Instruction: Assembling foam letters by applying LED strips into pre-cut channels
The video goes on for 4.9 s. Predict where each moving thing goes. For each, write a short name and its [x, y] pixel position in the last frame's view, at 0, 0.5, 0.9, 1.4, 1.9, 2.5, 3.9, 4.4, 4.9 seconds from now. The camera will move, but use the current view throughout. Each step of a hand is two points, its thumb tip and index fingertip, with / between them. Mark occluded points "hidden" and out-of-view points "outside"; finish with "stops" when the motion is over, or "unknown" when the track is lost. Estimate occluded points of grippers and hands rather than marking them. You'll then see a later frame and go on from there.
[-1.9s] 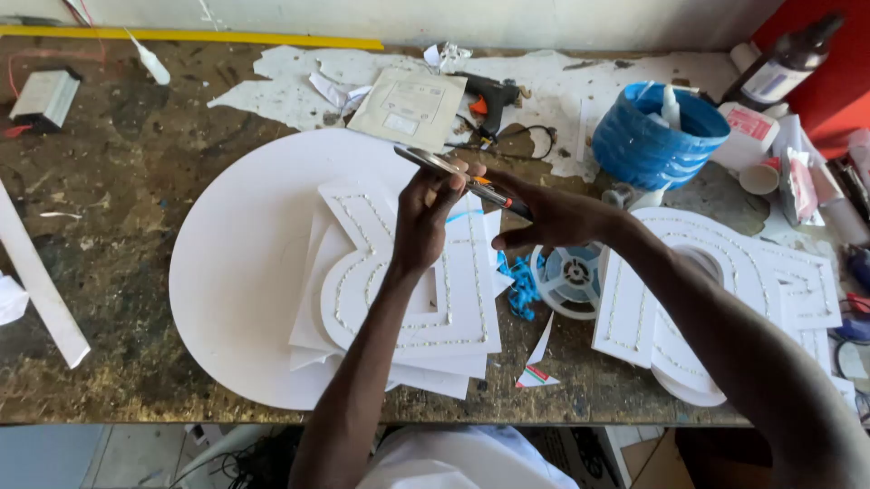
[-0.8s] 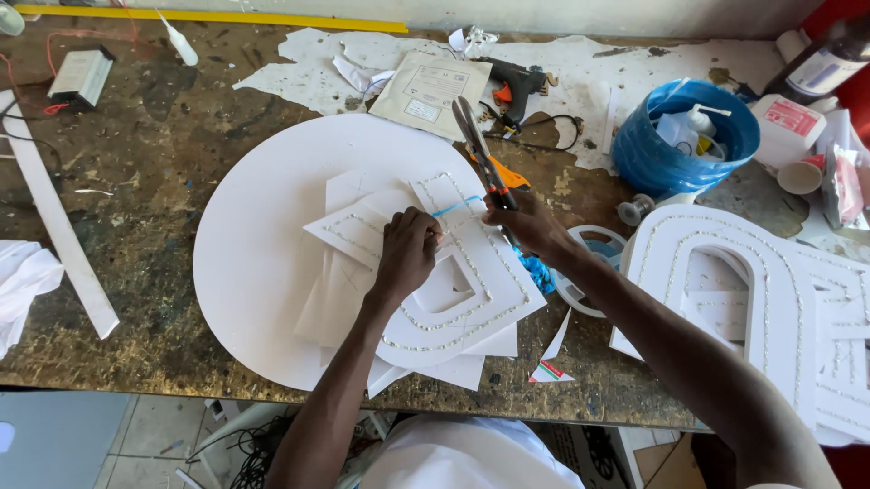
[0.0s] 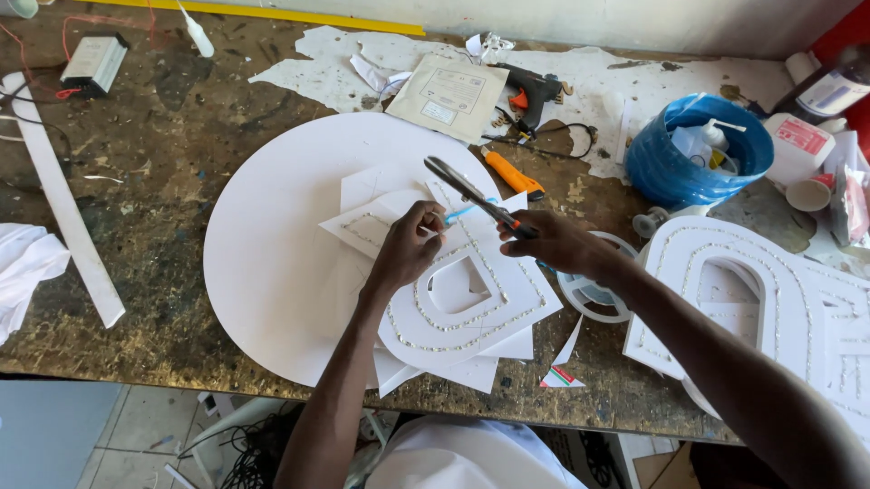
black and orange cutting pliers: [481, 202] [481, 258] [481, 250] [471, 245] [463, 245] [459, 243] [468, 249] [469, 249] [483, 252]
LED strip with peeling blue backing: [462, 211] [473, 209] [475, 207] [471, 207] [471, 207] [474, 206] [477, 206] [477, 206] [491, 192]
left hand: [438, 241]/[445, 213] [436, 242]/[438, 205] [438, 240]/[438, 208] [439, 240]/[439, 205] [441, 241]/[449, 224] [442, 241]/[452, 221] [443, 243]/[454, 219] [443, 244]/[454, 214] [440, 231]/[480, 189]
right hand: [499, 250]/[497, 234] [515, 282]/[528, 274] [507, 272]/[521, 274] [504, 274]/[520, 275] [502, 276]/[518, 274] [500, 274]/[517, 273] [503, 274]/[516, 270] [503, 273]/[518, 269] [509, 282]/[518, 279]

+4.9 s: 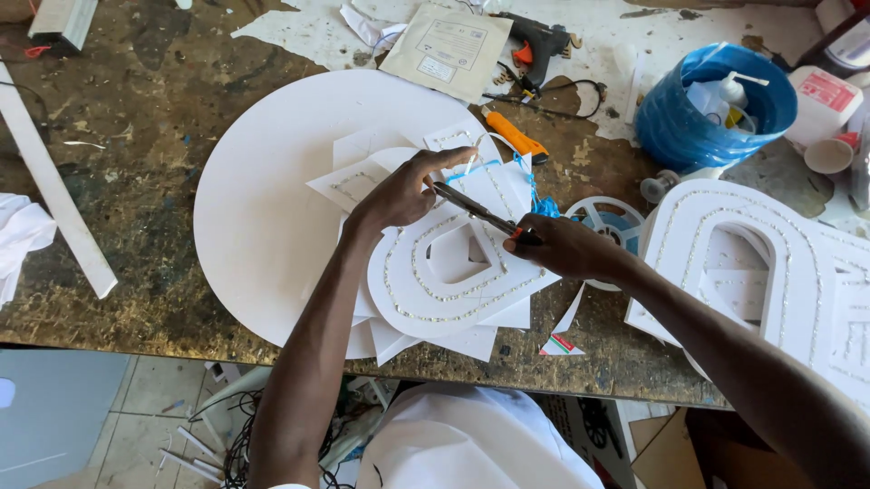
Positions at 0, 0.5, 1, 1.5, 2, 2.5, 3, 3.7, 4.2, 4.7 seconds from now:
black and orange cutting pliers: [478, 212] [490, 207] [515, 205] [572, 196] [554, 202] stops
white foam letter R with full LED outline: [442, 228] [442, 228] [442, 228] [442, 228] [442, 225] [431, 216] [674, 55] [725, 189] [750, 252] [728, 255]
LED strip with peeling blue backing: [489, 149] [493, 156] [526, 163] [559, 204] stops
left hand: [436, 193]/[478, 147] [437, 204]/[458, 152] [442, 187]/[453, 163] [469, 192]/[478, 159] [447, 167]/[441, 183] [348, 189]/[352, 172] [508, 195]/[492, 159] [617, 199]/[603, 165] [654, 305]/[657, 271] [658, 323]/[663, 291]
right hand: [508, 247]/[518, 243] [522, 244]/[524, 235] [539, 248]/[538, 218] [573, 170]/[589, 154] [477, 268]/[475, 227] [462, 326]/[446, 260] outside/[743, 77] [725, 292]/[765, 209] [727, 353]/[722, 294] [689, 318]/[700, 275]

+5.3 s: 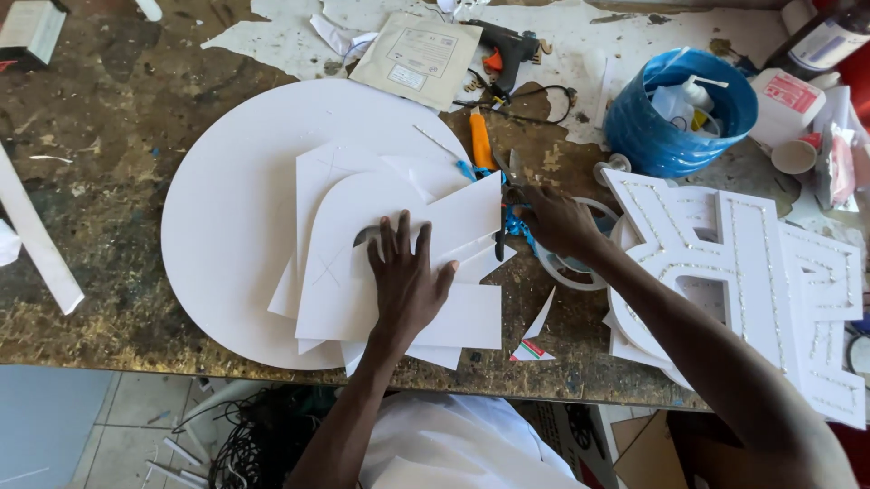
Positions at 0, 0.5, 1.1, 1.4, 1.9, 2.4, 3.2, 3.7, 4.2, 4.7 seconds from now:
black and orange cutting pliers: [510, 190] [540, 188] [543, 117] stops
white foam letter R with pencil X mark: [394, 265] [375, 241] [380, 232] [378, 235] [363, 231] [363, 231] [363, 231] [363, 231] [356, 237] [359, 227]
translucent plastic LED reel: [578, 244] [578, 244] [578, 244] [578, 244] [578, 244] [513, 195] [543, 176] stops
LED strip with peeling blue backing: [511, 220] [511, 220] [511, 220] [459, 166] [484, 202] [394, 97] [468, 263] [460, 205] [466, 236] [492, 247]
left hand: [454, 264]/[428, 226] [394, 271]/[417, 246] [462, 245]/[470, 238] [449, 274]/[458, 270] [456, 186]/[463, 169] [93, 92]/[132, 58] [396, 242]/[434, 232] [341, 230]/[381, 202] [358, 256]/[328, 222] [353, 252]/[327, 219]
right hand: [519, 212]/[522, 194] [524, 188]/[534, 165] [533, 135]/[539, 113] [460, 151]/[466, 155] [483, 194]/[474, 196] [564, 119]/[555, 108] [440, 222]/[417, 187] [378, 239]/[355, 225] [395, 257]/[380, 255] [452, 301]/[444, 305]

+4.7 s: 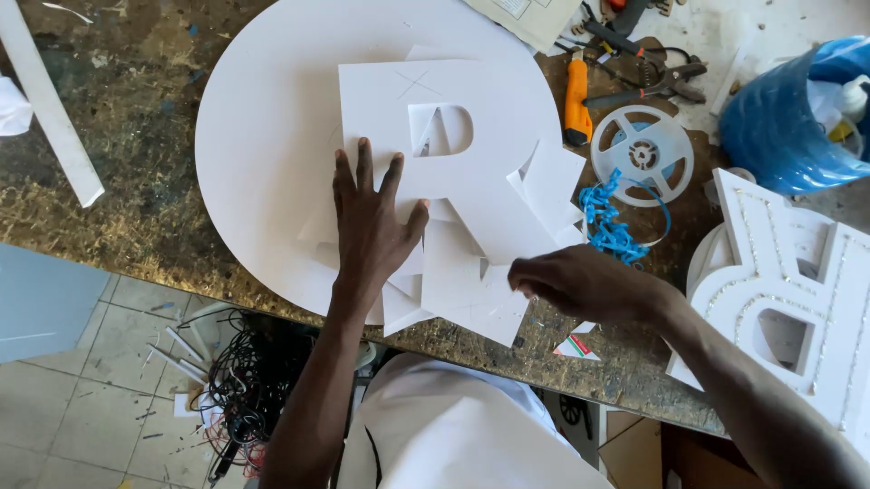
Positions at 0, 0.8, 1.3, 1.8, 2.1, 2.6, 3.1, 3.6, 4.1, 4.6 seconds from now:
white foam letter R with pencil X mark: [432, 177] [451, 174] [449, 196] [449, 196] [449, 196] [448, 186] [465, 233] stops
LED strip with peeling blue backing: [578, 231] [615, 244] [481, 235] [474, 243] [460, 245] [501, 178] [599, 243] [480, 209] [476, 219] [469, 217]
left hand: [423, 205]/[399, 160] [433, 206]/[427, 171] [457, 198]/[467, 182] [440, 221]/[436, 197] [451, 233]/[442, 234] [471, 226]/[443, 180] [452, 271]/[500, 252] [456, 200]/[468, 193] [452, 212]/[449, 178] [441, 211]/[444, 181]
right hand: [531, 288]/[519, 289] [607, 224]/[583, 214] [494, 228]/[458, 204] [496, 230]/[463, 207] [461, 243]/[455, 256] [493, 174]/[483, 162] [622, 151]/[612, 137] [485, 221]/[475, 211] [477, 228]/[469, 220] [476, 227]/[464, 220]

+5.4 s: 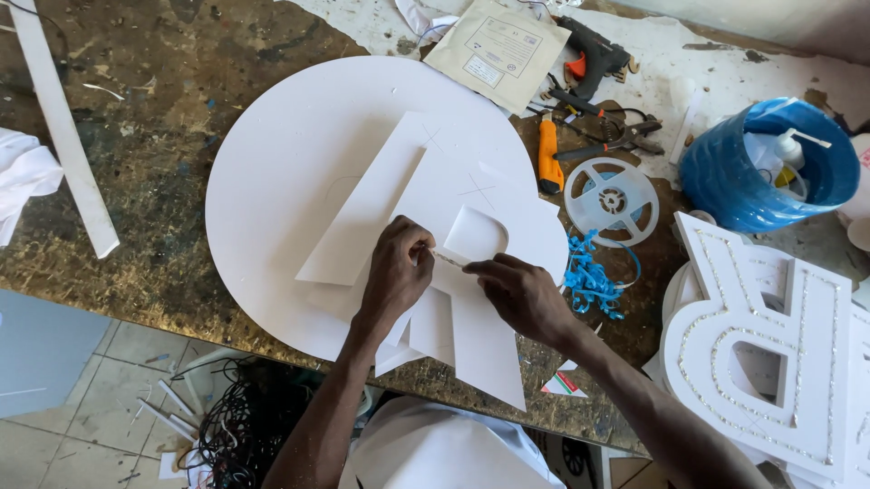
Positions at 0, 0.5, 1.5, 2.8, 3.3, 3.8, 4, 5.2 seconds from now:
white foam letter R with pencil X mark: [451, 272] [451, 272] [447, 265] [425, 238] [423, 237] [425, 235] [425, 234] [434, 242]
LED strip with peeling blue backing: [453, 261] [460, 264] [475, 269] [439, 258] [441, 256] [442, 255] [443, 249] [449, 258]
left hand: [423, 254]/[431, 251] [440, 282]/[438, 255] [420, 285]/[450, 260] [436, 304]/[442, 243] [436, 302]/[443, 253] [434, 302]/[447, 259] [435, 307]/[446, 263] [439, 305]/[468, 272]
right hand: [484, 280]/[467, 270] [492, 280]/[470, 274] [496, 276]/[487, 269] [452, 296]/[442, 271] [476, 287]/[464, 276] [482, 278]/[488, 276] [481, 278]/[488, 277] [493, 277]/[492, 272]

